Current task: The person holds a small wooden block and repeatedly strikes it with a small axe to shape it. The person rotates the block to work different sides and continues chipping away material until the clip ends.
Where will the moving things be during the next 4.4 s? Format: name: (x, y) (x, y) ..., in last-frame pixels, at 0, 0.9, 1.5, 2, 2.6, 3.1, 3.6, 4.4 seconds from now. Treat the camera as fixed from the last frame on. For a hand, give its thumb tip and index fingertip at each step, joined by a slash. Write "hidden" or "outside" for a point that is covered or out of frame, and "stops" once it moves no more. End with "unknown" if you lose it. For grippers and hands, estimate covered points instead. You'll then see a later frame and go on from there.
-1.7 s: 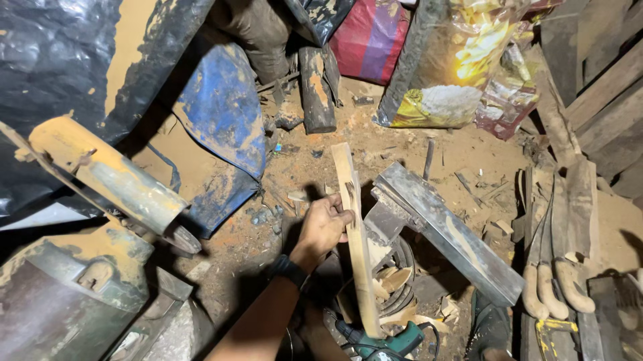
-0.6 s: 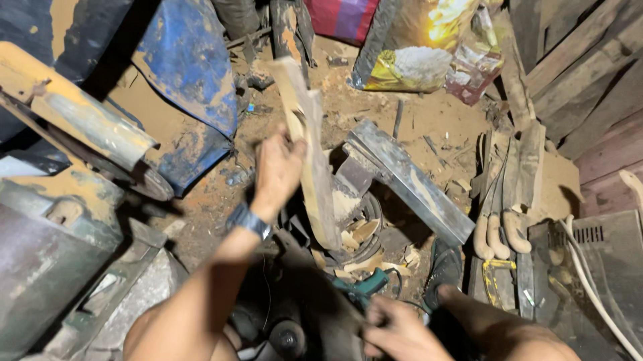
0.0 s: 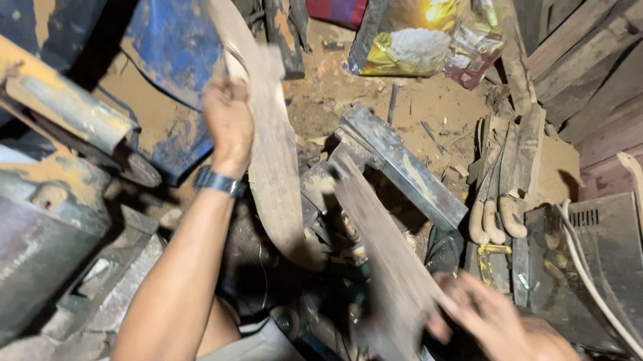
carved pale wooden block: (269, 130) (307, 133) (303, 106) (294, 107) (304, 134) (309, 126) (315, 116) (319, 131)
small axe with wooden handle: hidden hidden hidden hidden (354, 330) (362, 295) (374, 286) (404, 263)
left hand: (240, 81)/(240, 85) (292, 87)/(274, 88) (296, 57)/(247, 25) (277, 39)/(263, 12) (285, 71)/(282, 86) unknown
right hand: (422, 276)/(421, 277) (349, 309)/(355, 306) (345, 301)/(350, 298) (363, 314)/(367, 313) (368, 342)/(369, 336) (374, 299)/(373, 290) (353, 301)/(360, 287) (383, 280)/(398, 243)

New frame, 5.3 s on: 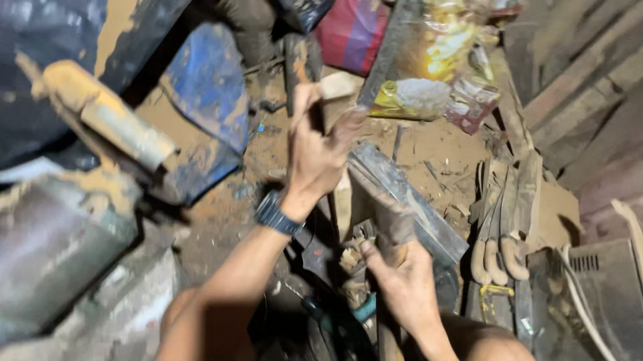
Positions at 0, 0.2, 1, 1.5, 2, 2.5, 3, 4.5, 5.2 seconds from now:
carved pale wooden block: (342, 155) (342, 153) (339, 163) (337, 167) (338, 160) (356, 202) (340, 195) (344, 153) (337, 162)
small axe with wooden handle: (387, 226) (437, 247) (395, 230) (397, 231) (390, 239) (408, 258) (389, 251) (389, 233) (440, 255)
left hand: (364, 108)/(344, 90) (368, 113)/(351, 86) (358, 125)/(344, 100) (359, 128)/(343, 105) (356, 123)/(342, 102) (371, 159)/(361, 132) (356, 152)/(341, 129) (359, 128)/(343, 107) (351, 126)/(324, 99)
right hand: (367, 245)/(373, 233) (402, 258)/(418, 239) (367, 243)/(367, 237) (367, 248)/(368, 240) (366, 252)/(380, 235) (386, 275)/(403, 251) (365, 252)/(377, 227) (376, 257)/(386, 260) (403, 279)/(435, 290)

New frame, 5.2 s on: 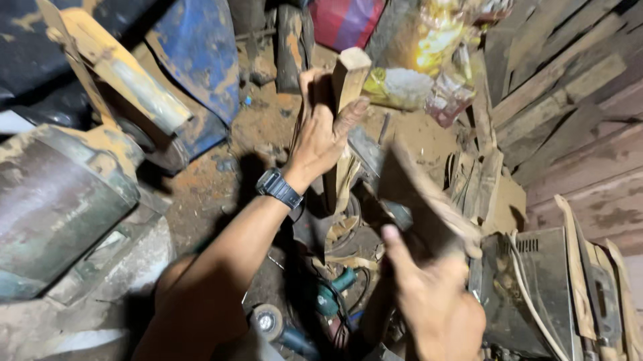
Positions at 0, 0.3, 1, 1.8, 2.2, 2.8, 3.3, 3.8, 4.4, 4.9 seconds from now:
carved pale wooden block: (344, 135) (341, 131) (349, 135) (338, 121) (351, 120) (354, 127) (347, 130) (346, 121) (322, 115) (319, 105)
small axe with wooden handle: (427, 229) (376, 218) (384, 208) (421, 220) (380, 210) (499, 228) (385, 208) (486, 227) (362, 222) (361, 212)
left hand: (365, 101)/(336, 69) (363, 100)/(337, 73) (372, 110)/(348, 71) (354, 88)/(339, 72) (367, 95)/(345, 83) (379, 101)/(354, 62) (366, 98)/(351, 79) (362, 91)/(346, 71) (335, 89)/(294, 56) (325, 92)/(302, 62)
right hand: (393, 249)/(420, 260) (352, 220)/(359, 203) (363, 226)/(368, 209) (390, 244)/(413, 238) (359, 213)/(366, 209) (441, 229)/(442, 247) (366, 227)/(370, 219) (423, 237)/(429, 243) (344, 232)/(350, 219) (343, 227)/(347, 216)

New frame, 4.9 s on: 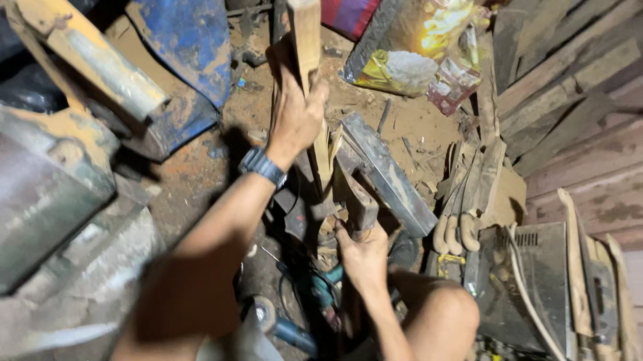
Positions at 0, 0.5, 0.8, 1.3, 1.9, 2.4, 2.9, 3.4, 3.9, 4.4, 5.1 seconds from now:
carved pale wooden block: (316, 100) (319, 103) (314, 108) (319, 102) (326, 112) (327, 105) (327, 102) (328, 106) (329, 108) (323, 109) (324, 104)
small axe with wooden handle: (360, 213) (356, 211) (371, 214) (359, 215) (354, 213) (415, 247) (433, 239) (436, 238) (429, 234) (393, 226) (365, 206)
left hand: (322, 87)/(298, 56) (326, 84)/(290, 61) (327, 92)/(308, 77) (327, 84)/(298, 53) (338, 93)/(313, 63) (334, 89)/(293, 57) (335, 93)/(294, 61) (336, 100)/(296, 69) (335, 93)/(300, 65) (328, 97)/(287, 74) (333, 96)/(294, 71)
right hand: (340, 229)/(345, 217) (339, 225)/(346, 215) (358, 230)/(363, 233) (344, 224)/(351, 214) (341, 228)/(350, 216) (377, 223)/(399, 219) (389, 239)/(417, 220) (379, 232)/(394, 221) (381, 220)/(391, 215) (361, 224)/(378, 212) (348, 226)/(349, 222)

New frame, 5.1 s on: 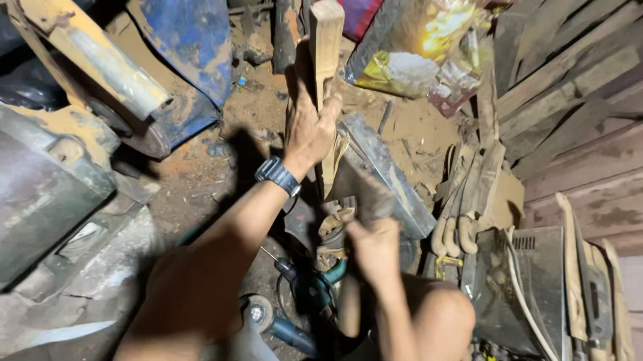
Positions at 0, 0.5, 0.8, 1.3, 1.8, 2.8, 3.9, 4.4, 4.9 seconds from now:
carved pale wooden block: (328, 105) (328, 113) (334, 100) (328, 99) (332, 100) (333, 117) (332, 118) (320, 97) (316, 91)
small axe with wooden handle: (367, 209) (381, 220) (401, 237) (371, 207) (361, 209) (374, 210) (363, 218) (385, 229) (402, 235)
left hand: (338, 97)/(299, 72) (341, 98)/(301, 63) (341, 90)/(299, 61) (339, 90)/(302, 53) (339, 86)/(301, 54) (349, 77)/(327, 55) (348, 82)/(326, 60) (327, 77)/(304, 54) (318, 64)/(288, 50)
right hand: (349, 228)/(350, 224) (365, 241)/(379, 244) (368, 228)/(381, 215) (359, 219)/(368, 231) (344, 224)/(349, 217) (349, 211)/(370, 194) (337, 224)/(350, 209) (360, 242)/(371, 229) (366, 244)/(384, 231)

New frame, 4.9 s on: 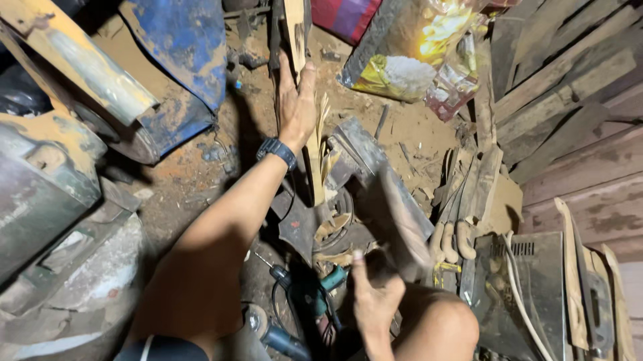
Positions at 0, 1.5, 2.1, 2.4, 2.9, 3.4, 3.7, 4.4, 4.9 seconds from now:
carved pale wooden block: (306, 90) (310, 92) (305, 89) (314, 97) (313, 91) (315, 88) (323, 92) stops
small axe with wooden handle: (395, 239) (367, 217) (349, 210) (433, 205) (371, 190) (349, 202) (356, 198) (358, 207) (360, 200)
left hand: (308, 63)/(278, 48) (309, 69)/(276, 48) (310, 72)/(276, 50) (318, 75)/(281, 49) (316, 77)/(281, 53) (318, 78)/(282, 52) (327, 80)/(290, 52) stops
right hand: (358, 248)/(377, 234) (343, 237)/(355, 237) (329, 241)/(336, 232) (366, 239)/(376, 244) (348, 234)/(359, 241) (335, 249)/(341, 243) (335, 238)/(345, 234) (336, 242)/(340, 243) (342, 235)/(356, 223)

